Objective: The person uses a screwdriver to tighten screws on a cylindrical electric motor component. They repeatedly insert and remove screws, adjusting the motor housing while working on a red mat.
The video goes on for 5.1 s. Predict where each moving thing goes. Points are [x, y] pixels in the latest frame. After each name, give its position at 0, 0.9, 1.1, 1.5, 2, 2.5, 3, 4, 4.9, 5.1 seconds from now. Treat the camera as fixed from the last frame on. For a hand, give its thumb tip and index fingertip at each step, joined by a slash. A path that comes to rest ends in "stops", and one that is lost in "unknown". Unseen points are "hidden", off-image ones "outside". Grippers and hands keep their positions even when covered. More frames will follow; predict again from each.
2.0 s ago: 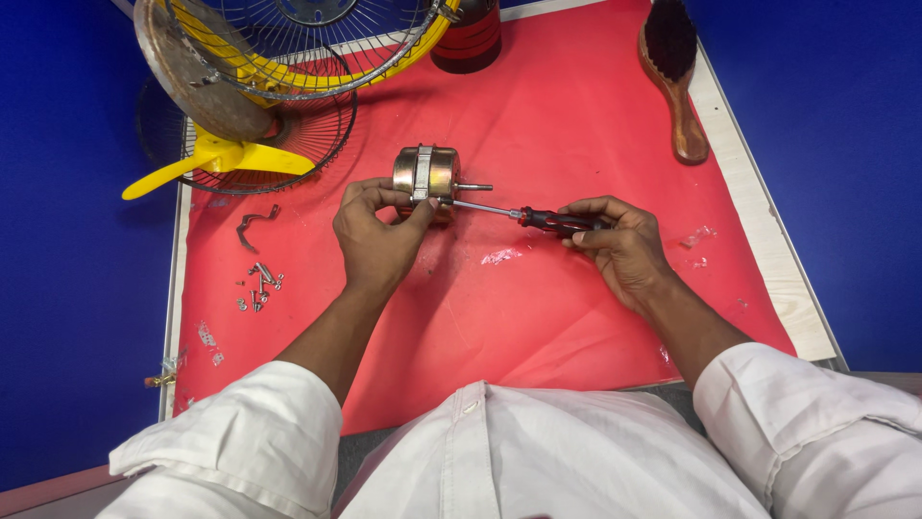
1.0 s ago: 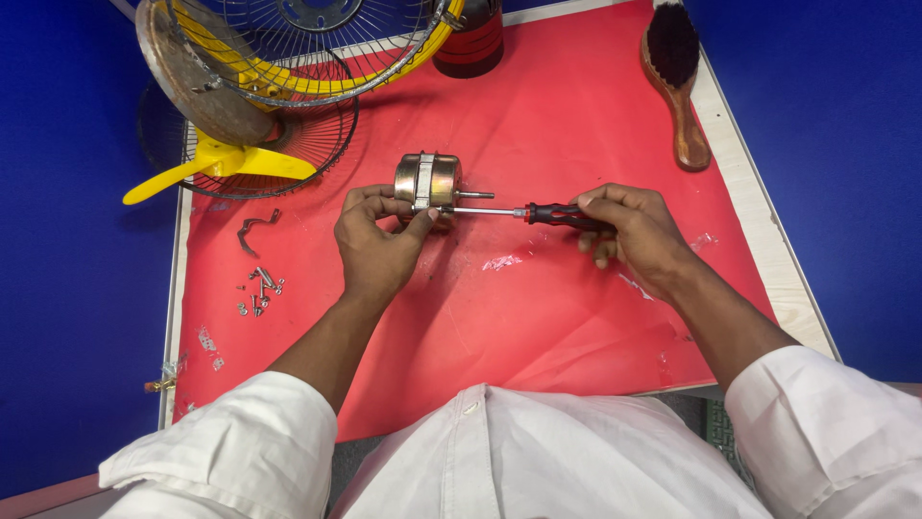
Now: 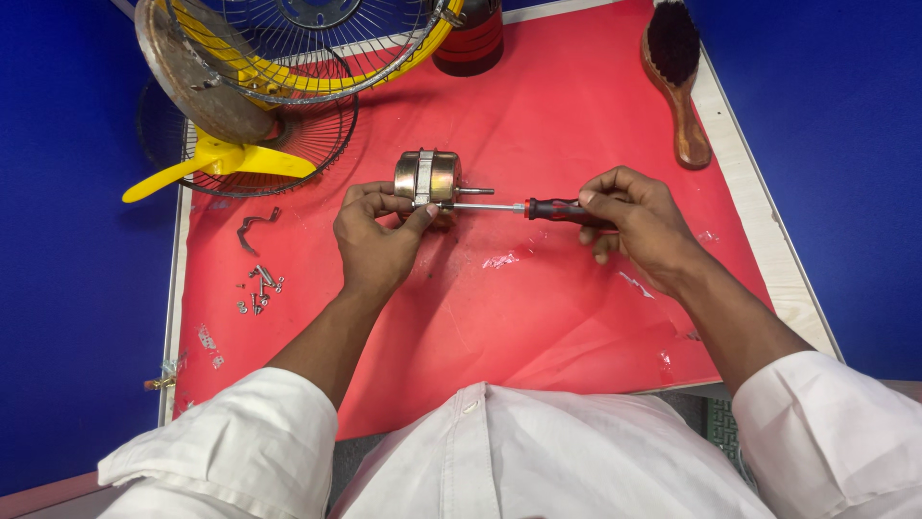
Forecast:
right hand: [590, 191]/[584, 200] [587, 186]/[589, 207] [583, 190]/[581, 201] [587, 182]/[589, 196] [573, 193]/[578, 196] [580, 189]/[589, 202] [575, 195]/[579, 196] [580, 187]/[579, 185] [578, 169]/[583, 182] [578, 166]/[578, 181]

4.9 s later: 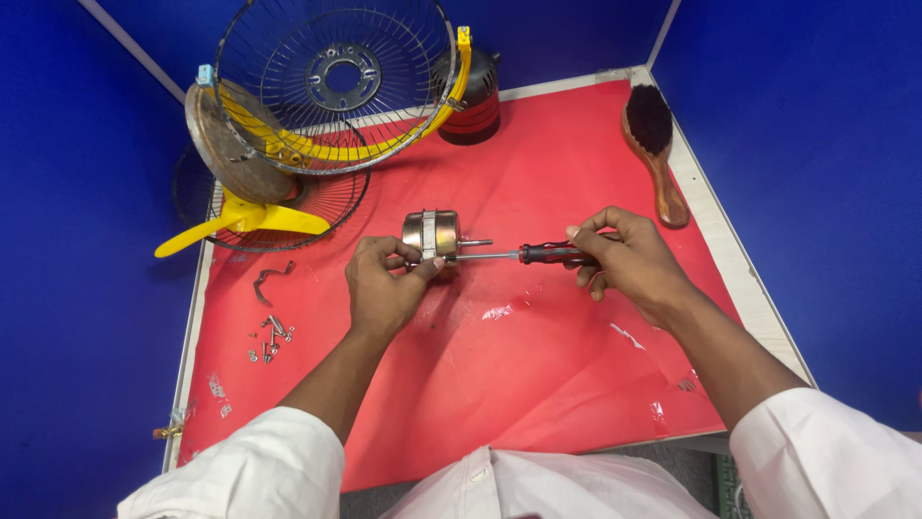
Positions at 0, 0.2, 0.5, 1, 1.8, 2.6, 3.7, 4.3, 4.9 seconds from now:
left hand: [437, 262]/[416, 263] [438, 262]/[418, 262] [439, 263]/[418, 261] [439, 260]/[418, 262] [438, 261]/[416, 256] [440, 257]/[429, 248] stops
right hand: [572, 231]/[578, 242] [572, 229]/[573, 242] [576, 229]/[578, 256] [572, 239]/[571, 252] [576, 240]/[573, 263] [574, 248]/[572, 243] [576, 240]/[573, 253] [573, 241]/[569, 258] [575, 239]/[572, 250]

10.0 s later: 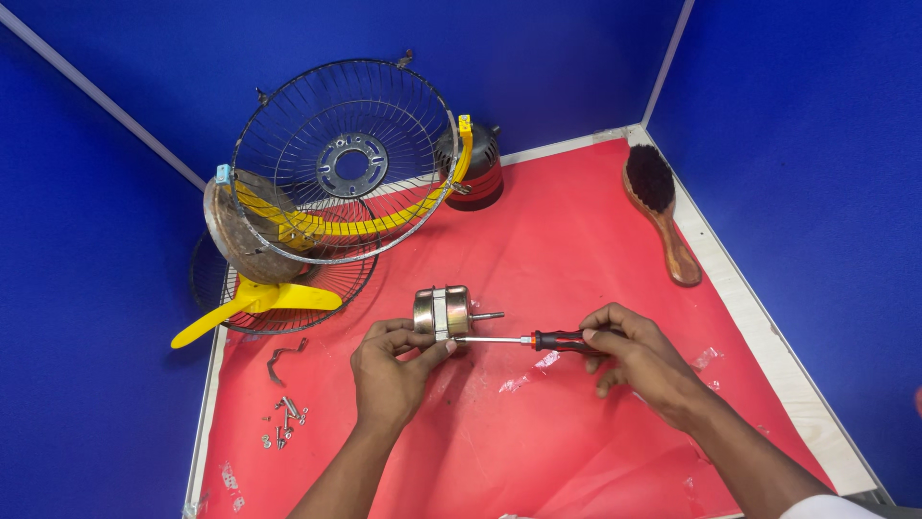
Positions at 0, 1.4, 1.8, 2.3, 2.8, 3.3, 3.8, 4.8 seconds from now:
right hand: [593, 329]/[586, 338] [588, 314]/[589, 335] [584, 317]/[585, 334] [584, 314]/[582, 343] [582, 318]/[583, 335] [584, 311]/[579, 332] [584, 320]/[577, 331] [583, 330]/[577, 323]

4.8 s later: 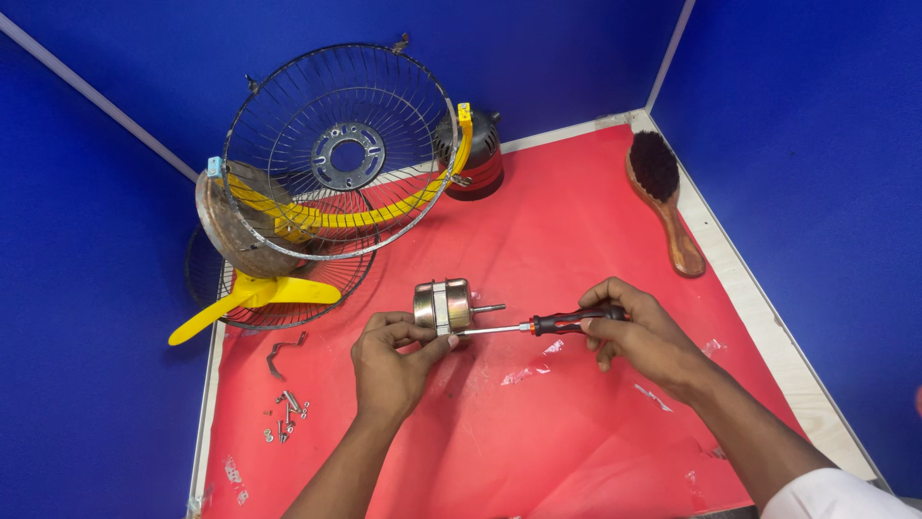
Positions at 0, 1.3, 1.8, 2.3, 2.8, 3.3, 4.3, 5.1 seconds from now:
right hand: [584, 317]/[578, 310] [589, 297]/[593, 331] [586, 298]/[585, 320] [587, 307]/[582, 318] [588, 303]/[584, 315] [588, 312]/[581, 312] [587, 310]/[582, 316] [588, 306]/[584, 321]

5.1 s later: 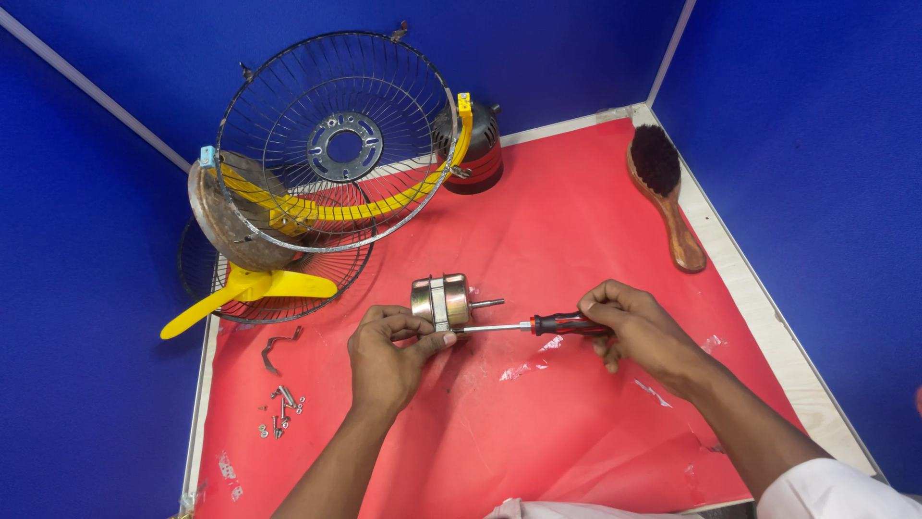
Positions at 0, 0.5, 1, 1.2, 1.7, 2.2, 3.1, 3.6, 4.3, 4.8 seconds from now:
right hand: [587, 301]/[583, 316] [585, 303]/[581, 320] [586, 310]/[580, 315] [582, 297]/[586, 323] [583, 298]/[586, 325] [580, 298]/[585, 321] [579, 312]/[575, 318] [578, 315]/[574, 313] [579, 309]/[581, 324] [577, 323]/[570, 328]

